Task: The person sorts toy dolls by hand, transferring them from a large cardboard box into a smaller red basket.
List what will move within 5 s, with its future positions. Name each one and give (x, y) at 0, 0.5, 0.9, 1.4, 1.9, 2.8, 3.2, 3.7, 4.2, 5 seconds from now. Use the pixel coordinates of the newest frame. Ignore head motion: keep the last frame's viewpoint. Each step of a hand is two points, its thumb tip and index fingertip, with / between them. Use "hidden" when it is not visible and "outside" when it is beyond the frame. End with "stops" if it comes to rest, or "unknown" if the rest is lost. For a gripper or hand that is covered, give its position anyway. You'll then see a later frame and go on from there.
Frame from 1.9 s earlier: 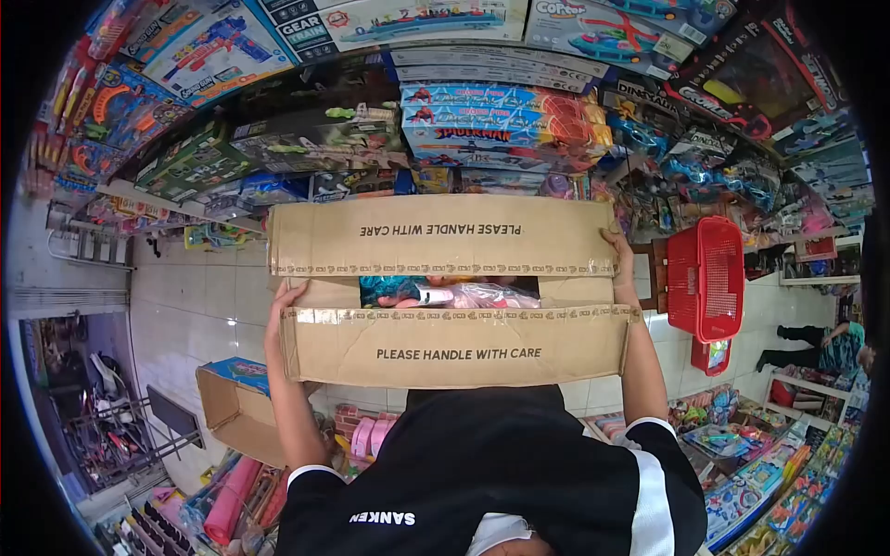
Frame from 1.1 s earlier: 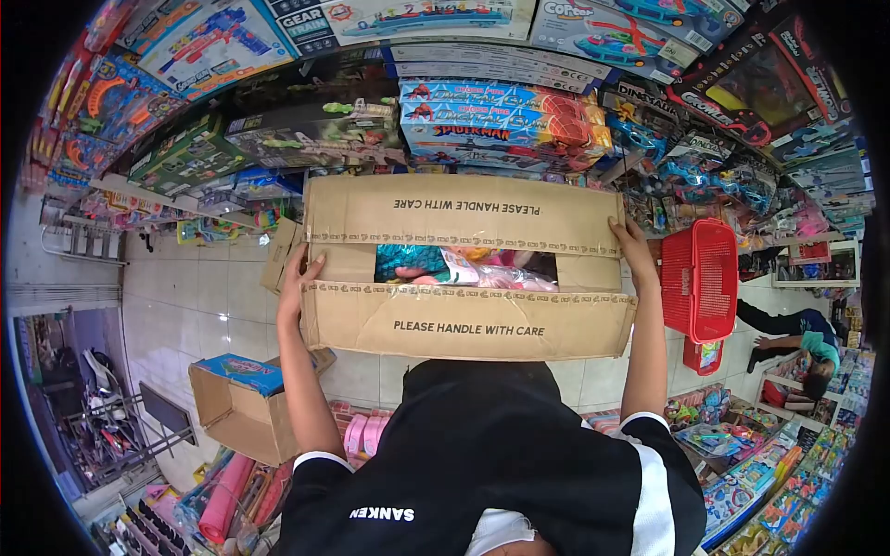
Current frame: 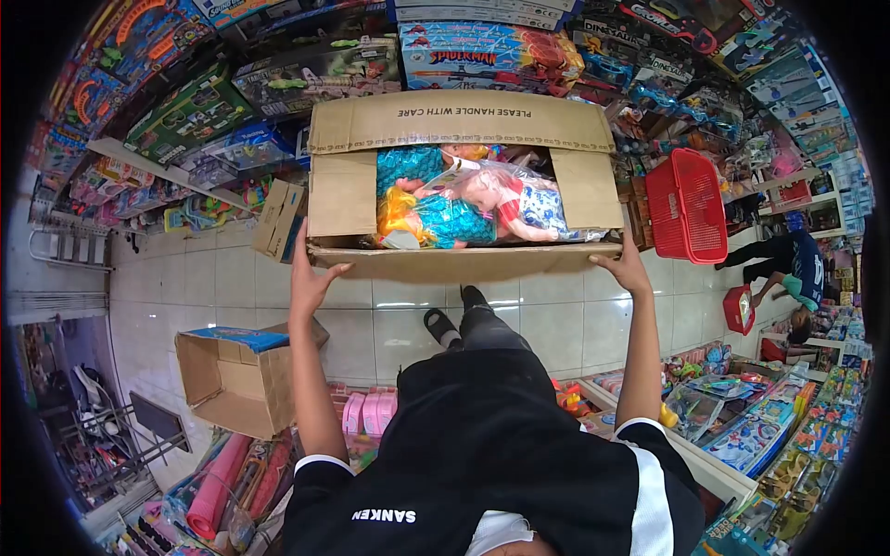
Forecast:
large cardboard box: (466, 192) (466, 202) (462, 207) (458, 195) (461, 207) (454, 211) (459, 198) (450, 182) (452, 182) (458, 185)
left hand: (344, 268)/(307, 220) (308, 220)/(308, 201) (320, 161)/(309, 152) (324, 95)/(311, 98) (313, 118)/(316, 136) (336, 191)/(309, 164) (381, 234)/(354, 207) (580, 239)/(567, 217) (600, 223)/(574, 200) (643, 237)/(643, 211)
right hand: (592, 262)/(612, 217) (634, 210)/(631, 185) (605, 139)/(606, 133) (593, 88)/(595, 87) (606, 118)/(600, 119) (576, 189)/(595, 160) (592, 233)/(607, 207) (607, 235)/(610, 208) (620, 240)/(623, 211) (643, 226)/(626, 216)

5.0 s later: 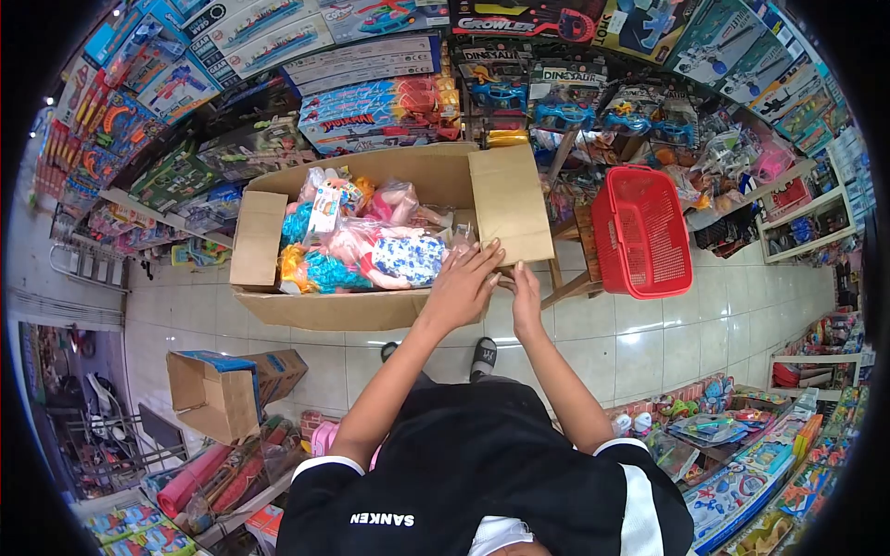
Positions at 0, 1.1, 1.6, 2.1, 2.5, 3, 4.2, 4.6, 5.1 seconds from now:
bagged baby doll in red and blue floral outfit: (389, 256) (389, 256) (389, 256) (389, 256) (389, 256) (375, 247) (232, 291) (231, 290) (255, 296)
bagged yellow-haired doll in teal dress: (328, 272) (328, 272) (328, 272) (328, 272) (328, 272) (328, 272) (317, 266) (323, 270) (404, 236)
left hand: (496, 280)/(501, 250) (232, 266)/(229, 248) (218, 272)/(229, 264) (232, 278)/(239, 269) (247, 255)/(250, 247) (349, 273)/(343, 259) (216, 295)/(225, 274) (213, 297)/(227, 273) (240, 304)/(244, 278)
right hand: (516, 265)/(507, 256) (265, 269)/(278, 259) (216, 281)/(215, 262) (235, 288)/(231, 267) (305, 253)/(304, 238) (378, 285)/(392, 221) (302, 278)/(303, 249) (315, 278)/(313, 253) (407, 233)/(421, 212)

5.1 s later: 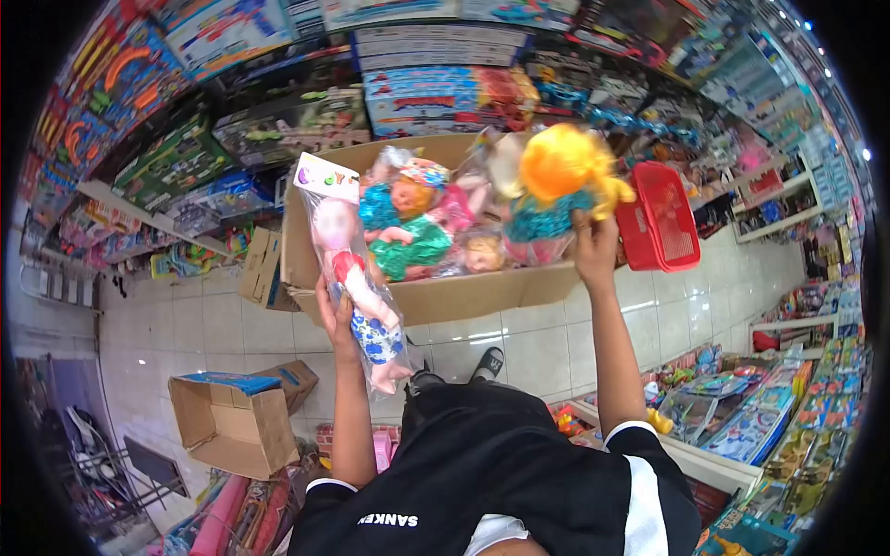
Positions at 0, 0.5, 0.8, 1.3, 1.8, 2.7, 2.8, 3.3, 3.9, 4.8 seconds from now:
bagged baby doll in red and blue floral outfit: (356, 289) (545, 282) (599, 291) (643, 254) (643, 215) (635, 219) (635, 226) (646, 212) (657, 222) (657, 224)
bagged yellow-haired doll in teal dress: (548, 215) (682, 316) (684, 344) (705, 312) (709, 260) (628, 225) (629, 227) (636, 224) (657, 213) (650, 214)
left hand: (346, 299)/(330, 268) (582, 297)/(555, 256) (637, 303)/(620, 264) (666, 237)/(660, 224) (660, 192)/(650, 186) (659, 201)/(646, 198) (658, 207)/(645, 205) (669, 196)/(655, 192) (672, 222)/(663, 205) (664, 227)/(662, 216)
right hand: (576, 211)/(581, 193) (716, 315)/(711, 304) (712, 348)/(706, 342) (728, 316)/(721, 314) (727, 259)/(723, 259) (639, 209)/(633, 211) (640, 211)/(635, 212) (649, 215)/(649, 215) (678, 220)/(682, 210) (681, 232)/(676, 223)

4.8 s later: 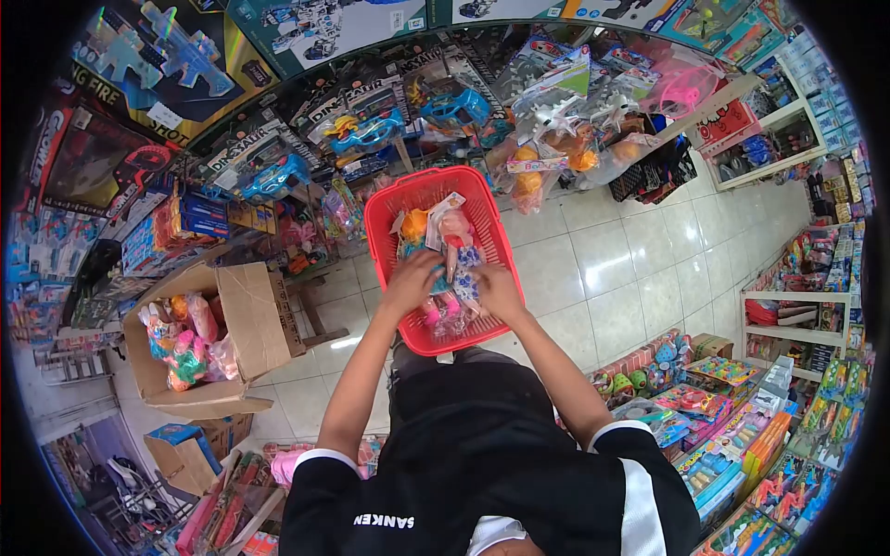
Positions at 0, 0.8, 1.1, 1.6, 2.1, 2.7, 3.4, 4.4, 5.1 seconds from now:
bagged yellow-haired doll in teal dress: (421, 261) (426, 279) stops
bagged orange-haired doll in teal dress: (160, 342) (160, 342) (160, 342) (160, 342) (160, 342) (160, 342) (160, 345) (131, 362) (135, 361)
bagged doll in green dress: (186, 366) (186, 366) (186, 366) (186, 366) (186, 366) (186, 366) (186, 366) (190, 372) (166, 354)
left hand: (438, 282)/(442, 260) (373, 426)/(379, 429) (344, 426)/(350, 424) (355, 476)/(362, 474) (294, 453)/(301, 452) (166, 418)/(164, 417) (153, 365)/(148, 347) (121, 373)/(121, 362) (120, 369)/(123, 357)
right hand: (484, 279)/(474, 264) (473, 347)/(480, 351) (428, 346)/(435, 345) (393, 376)/(400, 373) (340, 352)/(350, 348) (253, 259)/(259, 252) (160, 356)/(163, 331) (171, 371)/(165, 347) (142, 364)/(144, 356)

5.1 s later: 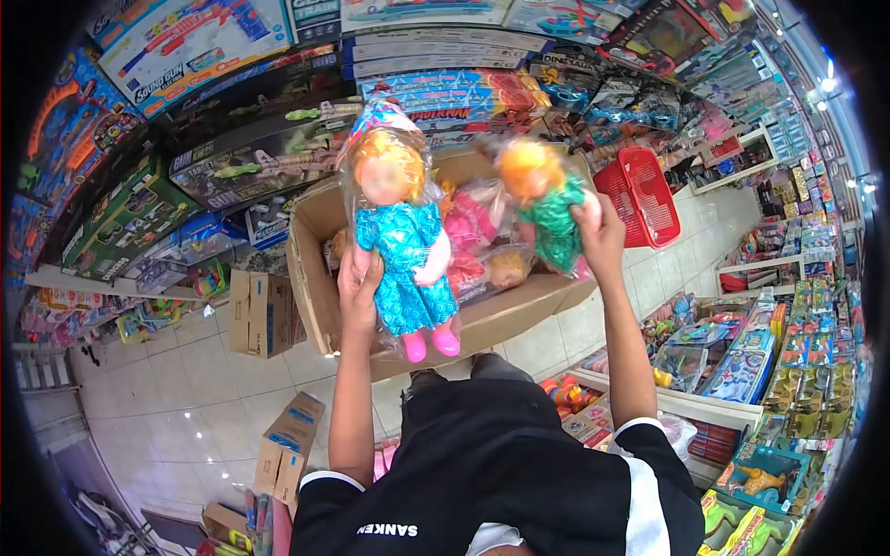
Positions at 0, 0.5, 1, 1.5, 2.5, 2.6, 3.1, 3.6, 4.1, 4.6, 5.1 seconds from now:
bagged orange-haired doll in teal dress: (402, 250) (527, 265) (625, 291) (650, 280) (649, 201) (647, 200) (643, 197) (642, 199) (632, 206) (638, 204) (639, 202)
bagged doll in green dress: (553, 215) (627, 268) (651, 336) (672, 341) (675, 238) (676, 230) (652, 212) (656, 216) (652, 207) (647, 204) (645, 202)
left hand: (378, 258)/(374, 238) (521, 271)/(515, 259) (636, 280)/(631, 276) (655, 266)/(651, 271) (651, 188)/(648, 193) (649, 188)/(645, 194) (649, 190)/(640, 192) (645, 195)/(642, 183) (635, 199)/(630, 189) (644, 210)/(638, 201) (646, 210)/(641, 200)
right hand: (575, 208)/(583, 196) (668, 265)/(659, 255) (683, 332)/(672, 328) (699, 342)/(688, 336) (696, 230)/(692, 236) (696, 220)/(693, 226) (671, 198)/(667, 204) (675, 202)/(670, 209) (671, 195)/(669, 195) (659, 212)/(658, 193) (660, 214)/(658, 200)

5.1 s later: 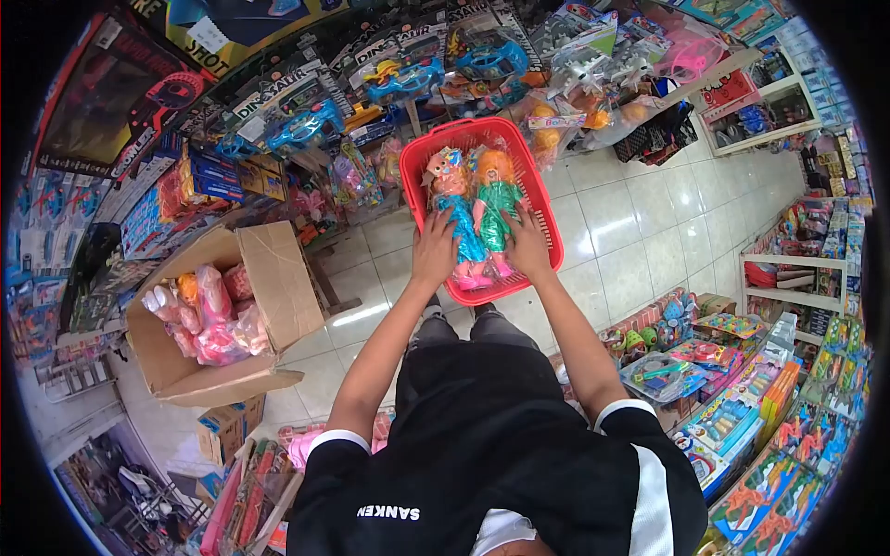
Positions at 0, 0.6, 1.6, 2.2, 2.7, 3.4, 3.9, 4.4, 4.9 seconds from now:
bagged pink doll with white shoes: (172, 320) (172, 320) (172, 320) (172, 320) (172, 320) (172, 320) (166, 309) (156, 328) (121, 340)
left hand: (457, 240)/(451, 222) (391, 341)/(390, 339) (371, 434)/(375, 436) (315, 421)/(320, 420) (298, 428)/(304, 425) (137, 388)/(139, 383) (153, 327)/(153, 314) (151, 349)/(156, 341) (141, 362)/(116, 336)
right hand: (511, 236)/(505, 210) (521, 362)/(524, 362) (491, 366)/(495, 364) (416, 376)/(423, 374) (389, 377)/(399, 375) (366, 221)/(366, 218) (167, 304)/(171, 287) (144, 345)/(143, 330) (97, 362)/(93, 347)

